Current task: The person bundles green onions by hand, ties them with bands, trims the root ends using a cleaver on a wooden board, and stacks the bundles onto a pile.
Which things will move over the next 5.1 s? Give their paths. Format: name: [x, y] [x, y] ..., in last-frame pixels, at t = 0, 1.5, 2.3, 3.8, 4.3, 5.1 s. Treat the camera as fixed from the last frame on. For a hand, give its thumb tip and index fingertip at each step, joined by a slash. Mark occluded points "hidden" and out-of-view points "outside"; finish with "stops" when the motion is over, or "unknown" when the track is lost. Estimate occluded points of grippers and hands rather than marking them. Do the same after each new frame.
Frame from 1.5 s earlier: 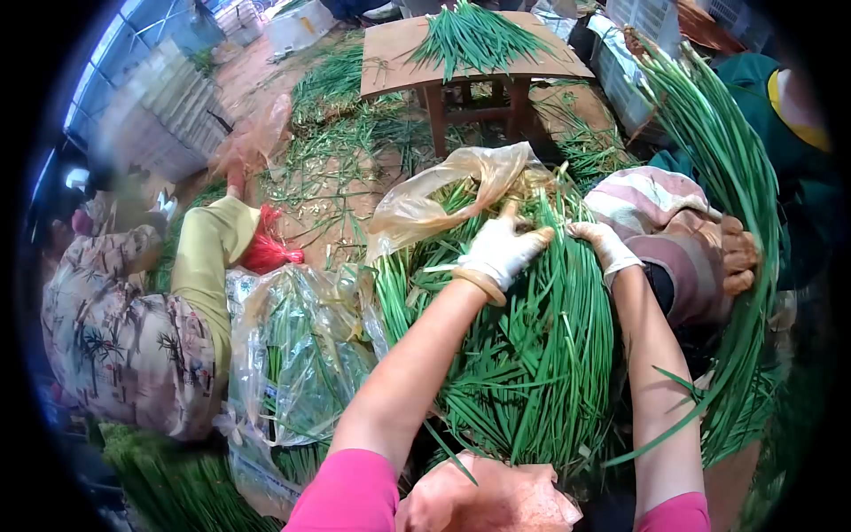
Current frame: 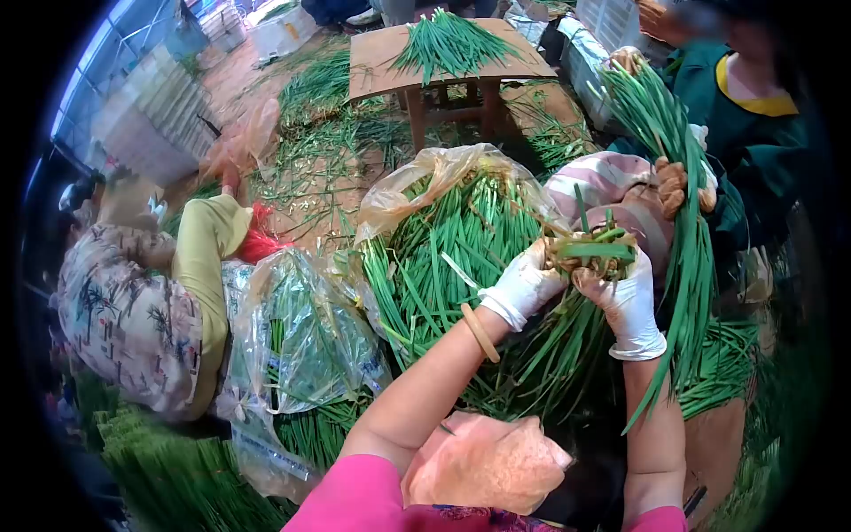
large bunch of green onions: [578, 293] [721, 515] [668, 524] hidden hidden hidden
left hand: [577, 269]/[578, 246] [646, 457]/[653, 440] [647, 505]/[635, 521] unknown
right hand: [579, 269]/[592, 239] [674, 525]/[677, 523] outside unknown

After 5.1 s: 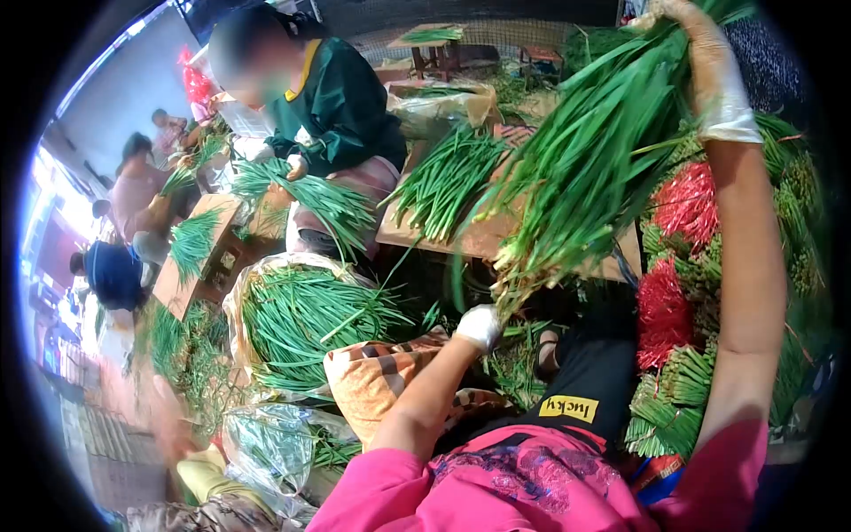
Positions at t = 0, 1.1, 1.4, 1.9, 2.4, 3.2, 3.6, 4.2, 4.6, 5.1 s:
large bunch of green onions: [592, 153] [355, 298] [316, 320] [360, 366] [350, 382] [348, 389] [350, 392] stops
left hand: [501, 323]/[501, 314] [225, 204]/[242, 191] [174, 243]/[177, 224] [254, 334]/[268, 322] [270, 403]/[276, 391] [262, 405]/[268, 395] [262, 401]/[268, 389] [253, 409]/[251, 398] [257, 408]/[260, 400] [260, 408]/[264, 395]
right hand: [649, 3]/outside [462, 357]/[449, 346] [529, 324]/[526, 308] [474, 355]/[456, 376] [491, 352]/[483, 362] [484, 312]/[484, 302] [489, 297]/[486, 302] [480, 325]/[476, 331] [491, 301]/[493, 301] [504, 319]/[496, 334]

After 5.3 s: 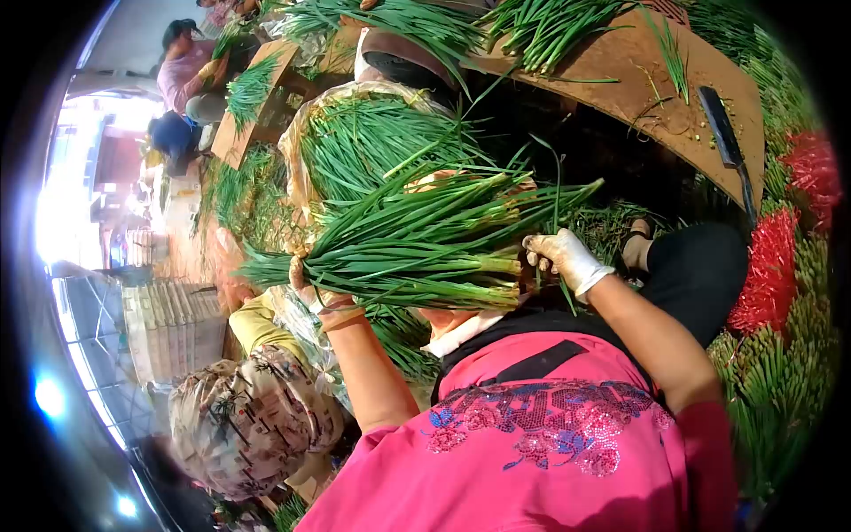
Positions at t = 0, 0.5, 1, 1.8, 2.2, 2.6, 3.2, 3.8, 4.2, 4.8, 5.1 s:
large bunch of green onions: [406, 246] [401, 249] [393, 251] [387, 254] [379, 261] [360, 252] [382, 260] [382, 259] [388, 259] [361, 245] [314, 177]
few long green onion stalks: hidden hidden hidden hidden hidden hidden [544, 256] [610, 205] [608, 217] [626, 100] [452, 47]
left hand: [295, 262]/[302, 244] [301, 264]/[304, 245] [294, 264]/[298, 253] [288, 265]/[291, 251] [287, 264]/[283, 252] [276, 257]/[280, 251] [288, 258]/[291, 248] [286, 270]/[288, 259] [290, 266]/[293, 257] [259, 245]/[262, 236] [321, 156]/[347, 118]
right hand: [537, 234]/[533, 238] [667, 179]/[663, 170] [559, 213]/[544, 162] [582, 138]/[575, 128] [608, 177]/[607, 174] [410, 305]/[384, 273] [566, 237]/[557, 220] [656, 168]/[662, 167] [526, 226]/[519, 198] [614, 38]/[589, 38] outside

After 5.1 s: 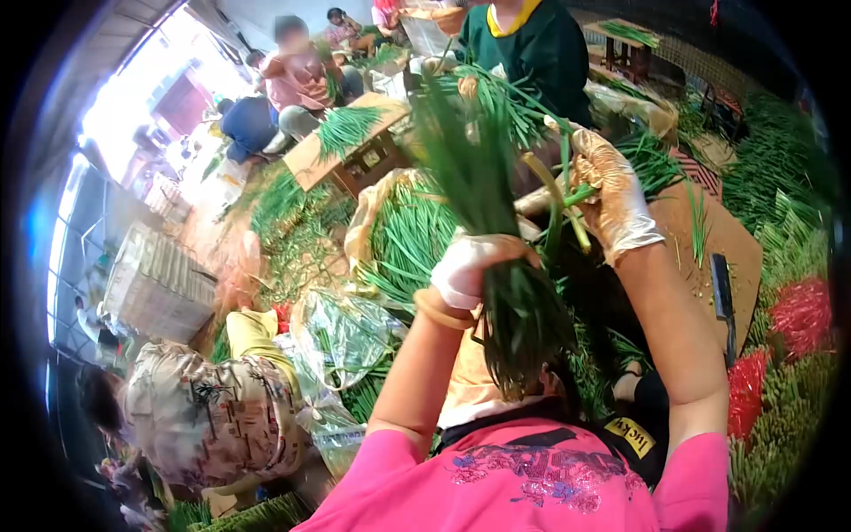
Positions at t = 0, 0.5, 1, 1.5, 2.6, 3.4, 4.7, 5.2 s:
large bunch of green onions: [495, 253] [508, 244] [478, 291] [463, 311] [461, 292] [738, 181] [765, 279] [753, 278]
few long green onion stalks: [565, 193] [523, 194] [702, 143] [629, 195] hidden hidden hidden hidden
left hand: [512, 243]/[529, 228] [528, 247]/[536, 236] [436, 246]/[432, 229] [377, 270]/[383, 266] [427, 252]/[426, 233] [771, 161]/[762, 146] [654, 327]/[656, 302] [668, 345]/[673, 343]
right hand: [584, 135]/[566, 127] [686, 237]/[689, 211] [747, 103]/[735, 94] [702, 212]/[712, 208] [534, 323]/[549, 245] [723, 176]/[739, 156] [831, 225]/[829, 201] [824, 223]/[822, 204]

